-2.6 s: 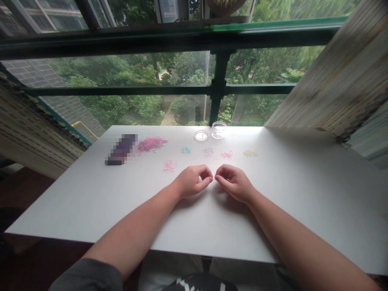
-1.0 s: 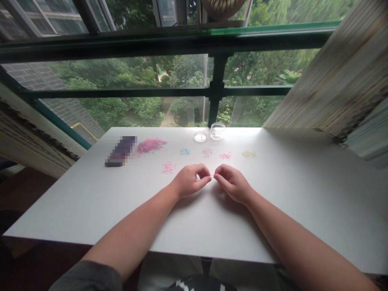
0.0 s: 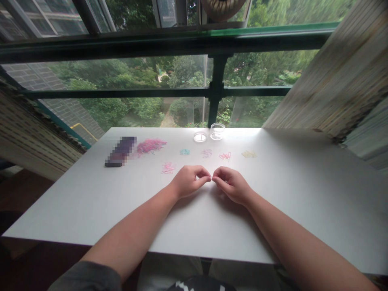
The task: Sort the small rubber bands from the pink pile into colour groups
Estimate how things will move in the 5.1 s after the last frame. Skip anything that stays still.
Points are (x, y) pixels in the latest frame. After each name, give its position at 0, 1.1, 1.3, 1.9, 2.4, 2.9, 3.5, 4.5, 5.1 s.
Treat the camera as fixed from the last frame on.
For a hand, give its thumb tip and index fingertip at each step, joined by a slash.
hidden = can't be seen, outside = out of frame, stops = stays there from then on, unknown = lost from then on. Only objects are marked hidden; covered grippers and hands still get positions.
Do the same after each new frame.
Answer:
small pink rubber band: (212, 179) (212, 180) (212, 178) (211, 177) (207, 176) (167, 159) (169, 163) (173, 167) hidden
left hand: (210, 178)/(210, 179) (211, 181)/(211, 183) (209, 178)/(210, 180) (209, 178)/(210, 180) (204, 174)/(206, 176) (166, 157)/(166, 158) (166, 162)/(170, 161) (171, 165)/(174, 166) (172, 154)/(175, 159)

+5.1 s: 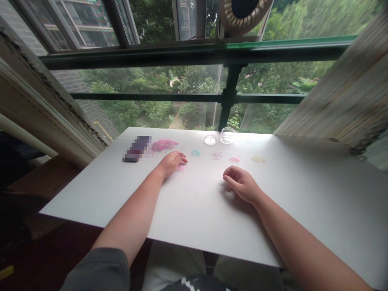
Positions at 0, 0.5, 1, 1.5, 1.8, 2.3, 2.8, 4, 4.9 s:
left hand: (184, 153)/(186, 159) (183, 153)/(185, 160) (181, 161)/(184, 159) (181, 158)/(183, 156) (181, 156)/(182, 156) (179, 154)/(179, 155) (154, 145)/(159, 143) (168, 147)/(169, 147) (227, 169)/(226, 170)

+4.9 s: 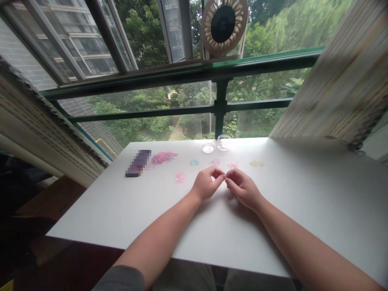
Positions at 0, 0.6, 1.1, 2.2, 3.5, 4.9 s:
small blue rubber band: (226, 177) (223, 185) (222, 187) (222, 187) (221, 186) (222, 183)
left hand: (225, 177)/(225, 177) (223, 185)/(223, 185) (222, 187)/(221, 188) (222, 188)/(221, 189) (219, 190)/(218, 191) (219, 185)/(220, 185)
right hand: (225, 179)/(227, 181) (223, 184)/(225, 187) (223, 186)/(226, 189) (222, 187)/(226, 190) (222, 185)/(225, 188) (223, 184)/(226, 187)

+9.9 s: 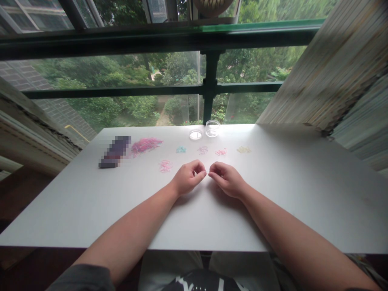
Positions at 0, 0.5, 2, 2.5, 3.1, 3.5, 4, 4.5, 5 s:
small blue rubber band: (207, 172) (208, 173) (207, 174) (208, 172) (208, 173) (208, 175) (209, 174) (181, 152) (177, 148)
left hand: (207, 173)/(204, 175) (207, 174)/(204, 175) (207, 175)/(204, 176) (208, 174)/(207, 175) (208, 176)/(205, 177) (209, 178)/(205, 178) (209, 177)/(208, 177) (181, 152)/(182, 153) (177, 148)/(178, 147)

